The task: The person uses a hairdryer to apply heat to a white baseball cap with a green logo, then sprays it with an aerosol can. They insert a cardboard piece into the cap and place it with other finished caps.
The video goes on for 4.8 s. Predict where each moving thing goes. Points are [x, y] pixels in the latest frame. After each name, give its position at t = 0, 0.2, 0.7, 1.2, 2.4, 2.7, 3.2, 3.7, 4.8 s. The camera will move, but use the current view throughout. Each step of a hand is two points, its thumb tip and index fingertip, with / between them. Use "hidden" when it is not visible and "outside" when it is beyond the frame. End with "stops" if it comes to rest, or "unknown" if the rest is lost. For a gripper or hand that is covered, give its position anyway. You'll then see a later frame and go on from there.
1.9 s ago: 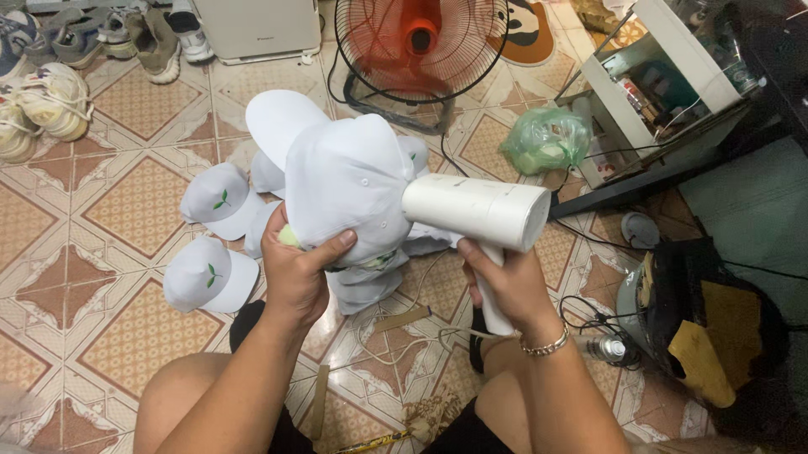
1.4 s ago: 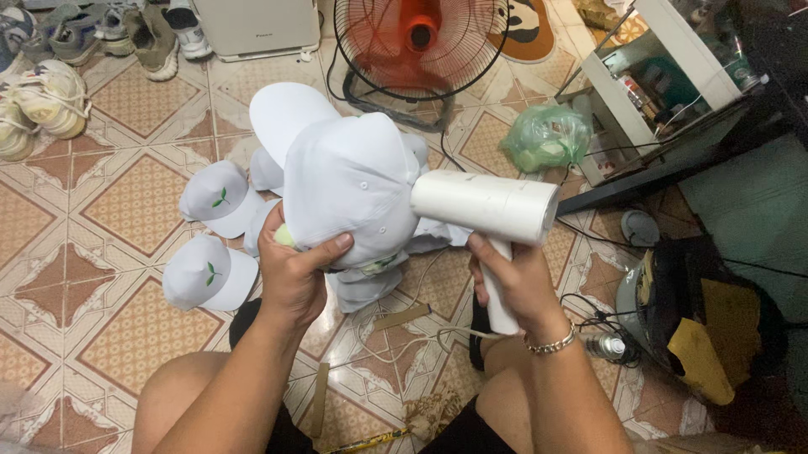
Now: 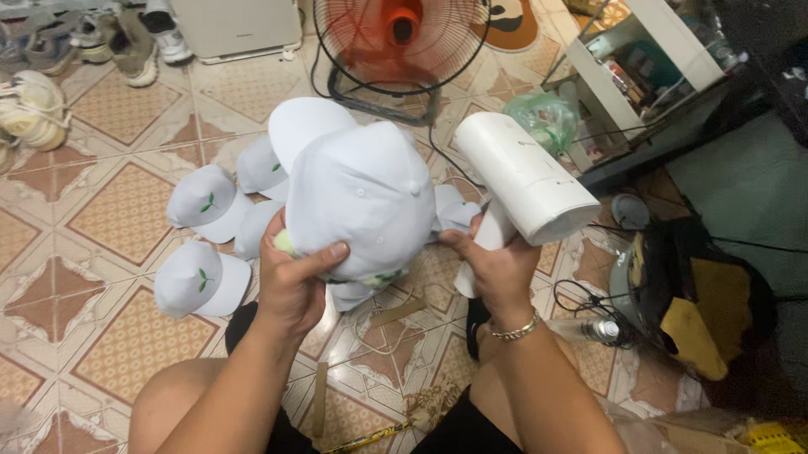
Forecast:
white baseball cap with green sprout logo: [353, 192] [378, 200] [383, 206] [368, 221] [296, 180] [298, 183] [310, 179] stops
white handheld steamer (hairdryer-like): [521, 184] [507, 181] [539, 173] [525, 180] [497, 208] [415, 246] [408, 254] [398, 258] [444, 222]
left hand: [344, 251]/[324, 199] [359, 264]/[344, 204] [322, 248]/[327, 197] [275, 207]/[321, 201] [210, 209]/[249, 177] [222, 210]/[237, 192] [242, 214]/[245, 203] [260, 216]/[244, 214] [273, 215]/[247, 203]
right hand: [447, 231]/[482, 213] [429, 234]/[461, 213] [484, 208]/[492, 202] [466, 211]/[481, 204] [465, 231]/[463, 236] [400, 286]/[402, 273] [398, 293]/[395, 270] [396, 293]/[388, 271] [422, 259]/[424, 251]

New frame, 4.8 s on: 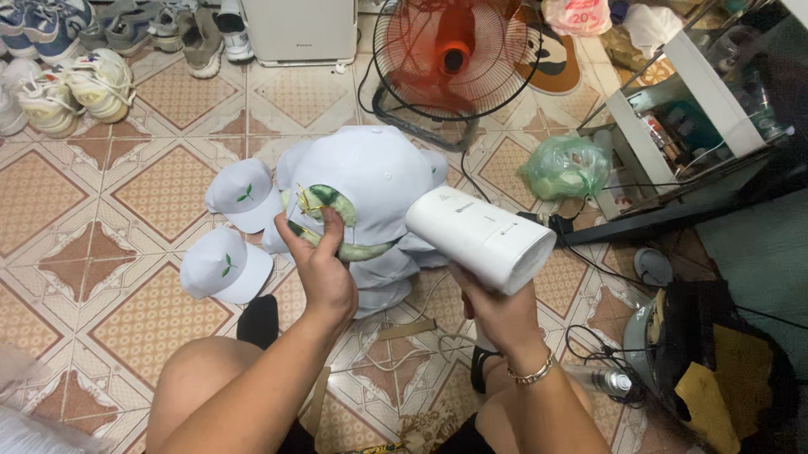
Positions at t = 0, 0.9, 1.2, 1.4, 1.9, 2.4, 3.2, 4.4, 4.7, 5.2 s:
white baseball cap with green sprout logo: [362, 185] [367, 192] [349, 186] [326, 177] [376, 268] [432, 209] [393, 203] [409, 193] stops
white handheld steamer (hairdryer-like): [480, 241] [505, 237] [483, 248] [483, 249] [497, 230] [540, 236] [481, 236] [479, 242] [481, 246] [472, 250]
left hand: [327, 210]/[303, 197] [313, 204]/[291, 176] [286, 195]/[278, 169] [248, 174]/[283, 152] [306, 177]/[361, 181] [366, 230]/[402, 211] [394, 269]/[384, 217] [400, 278]/[401, 228] stops
right hand: [454, 274]/[456, 267] [483, 264]/[484, 262] [463, 278]/[465, 272] [471, 283]/[474, 267] [465, 270]/[453, 259] [481, 246]/[497, 248] [456, 268]/[463, 252] [464, 272]/[465, 265] [463, 274]/[466, 265] [456, 280]/[459, 270]

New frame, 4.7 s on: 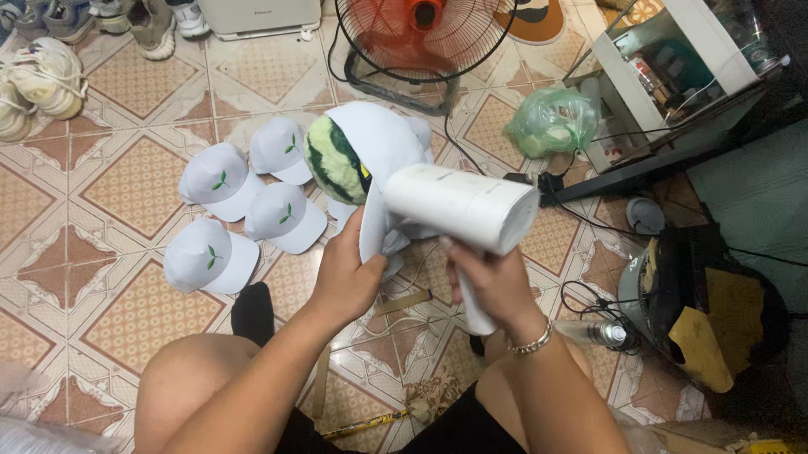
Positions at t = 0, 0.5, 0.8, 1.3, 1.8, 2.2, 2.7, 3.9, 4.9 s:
white handheld steamer (hairdryer-like): [461, 213] [452, 218] [461, 212] [461, 212] [461, 211] [462, 213] [475, 199] stops
right hand: [445, 244]/[447, 234] [438, 251]/[441, 240] [442, 246]/[449, 230] [444, 245]/[446, 231] [447, 243]/[448, 236] [446, 245]/[451, 232] [453, 230]/[458, 221] [458, 236]/[464, 230] [453, 237]/[457, 224]

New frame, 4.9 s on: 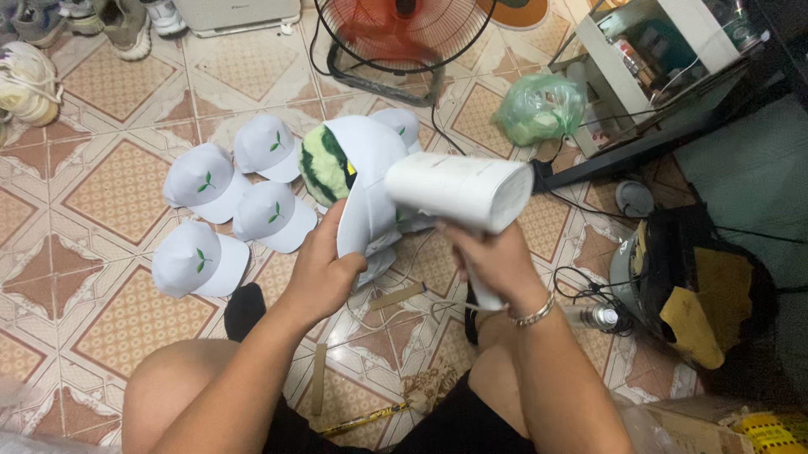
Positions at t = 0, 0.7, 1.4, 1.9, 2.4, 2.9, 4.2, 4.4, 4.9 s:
white baseball cap with green sprout logo: [369, 174] [356, 174] [346, 171] [362, 171] [368, 172] [355, 183] [333, 174] [340, 176] [334, 172]
white handheld steamer (hairdryer-like): [461, 195] [452, 197] [430, 216] [456, 202] [435, 217] [451, 194] [434, 204] [463, 189] [442, 198]
left hand: [357, 259]/[357, 198] [357, 256]/[351, 194] [355, 254]/[347, 191] [360, 267]/[360, 198] [361, 271]/[363, 205] [351, 261]/[349, 197] [321, 240]/[313, 182] stops
right hand: [441, 230]/[444, 217] [434, 232]/[435, 217] [421, 251]/[425, 224] [443, 237]/[443, 226] [427, 253]/[438, 219] [438, 232]/[444, 208] [417, 241]/[416, 231] [437, 214]/[439, 213] [418, 231]/[424, 224]

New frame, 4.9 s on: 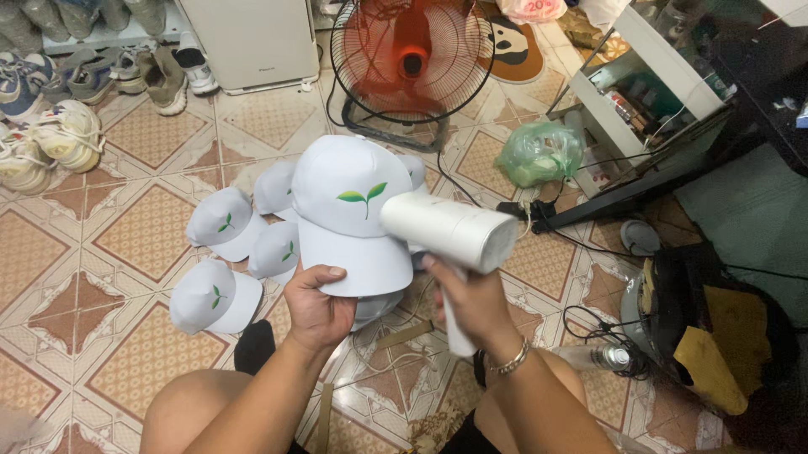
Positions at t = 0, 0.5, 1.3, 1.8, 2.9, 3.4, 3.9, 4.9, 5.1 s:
white baseball cap with green sprout logo: [351, 212] [351, 212] [348, 215] [343, 211] [355, 222] [403, 257] [404, 252] [354, 218] [357, 219]
white handheld steamer (hairdryer-like): [449, 235] [439, 243] [449, 240] [487, 226] [478, 229] [530, 210] [538, 219] [458, 256] [472, 237]
left hand: [338, 272]/[335, 225] [336, 273]/[334, 224] [322, 276]/[332, 227] [293, 267]/[309, 219] [313, 270]/[327, 226] [322, 271]/[370, 247] [356, 309]/[385, 264] [349, 289]/[355, 248] [354, 293]/[357, 256]
right hand: [428, 265]/[433, 259] [421, 277]/[421, 267] [428, 275]/[425, 269] [465, 248]/[471, 244] [455, 252]/[456, 252] [494, 234]/[484, 212] [495, 241]/[491, 231] [441, 291]/[444, 276] [446, 270]/[449, 261]

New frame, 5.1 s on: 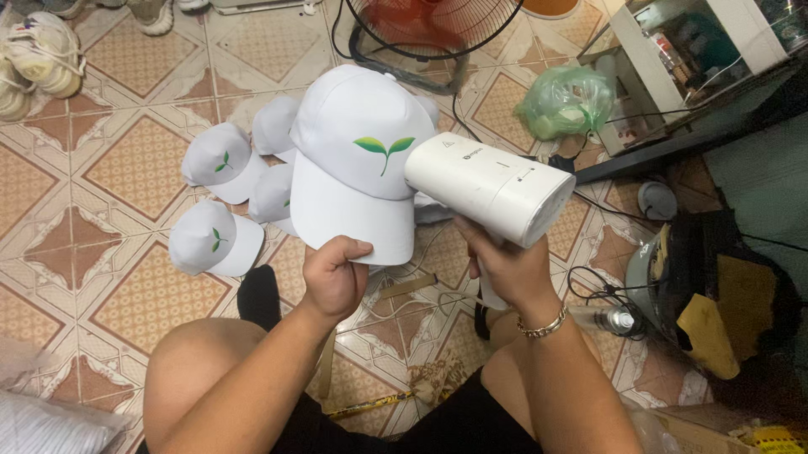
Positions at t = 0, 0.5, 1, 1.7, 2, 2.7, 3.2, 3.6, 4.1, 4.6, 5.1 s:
white handheld steamer (hairdryer-like): [490, 190] [471, 203] [482, 189] [512, 177] [518, 186] [481, 191] [479, 198] [474, 203] [481, 192] [480, 193] [467, 202]
left hand: [356, 246]/[360, 207] [365, 250]/[371, 231] [359, 251]/[365, 231] [345, 244]/[349, 205] [342, 240]/[345, 193] [354, 257]/[359, 231] [354, 257]/[359, 234] [352, 259]/[357, 229] [352, 260]/[360, 234] [352, 257]/[358, 229] [352, 257]/[358, 238]
right hand: [458, 226]/[461, 216] [449, 237]/[453, 218] [453, 231]/[458, 223] [477, 210]/[484, 203] [481, 220]/[486, 206] [456, 230]/[460, 217] [452, 239]/[454, 224] [453, 242]/[455, 222] [455, 228]/[460, 215] [452, 233]/[455, 218] [449, 239]/[453, 218]

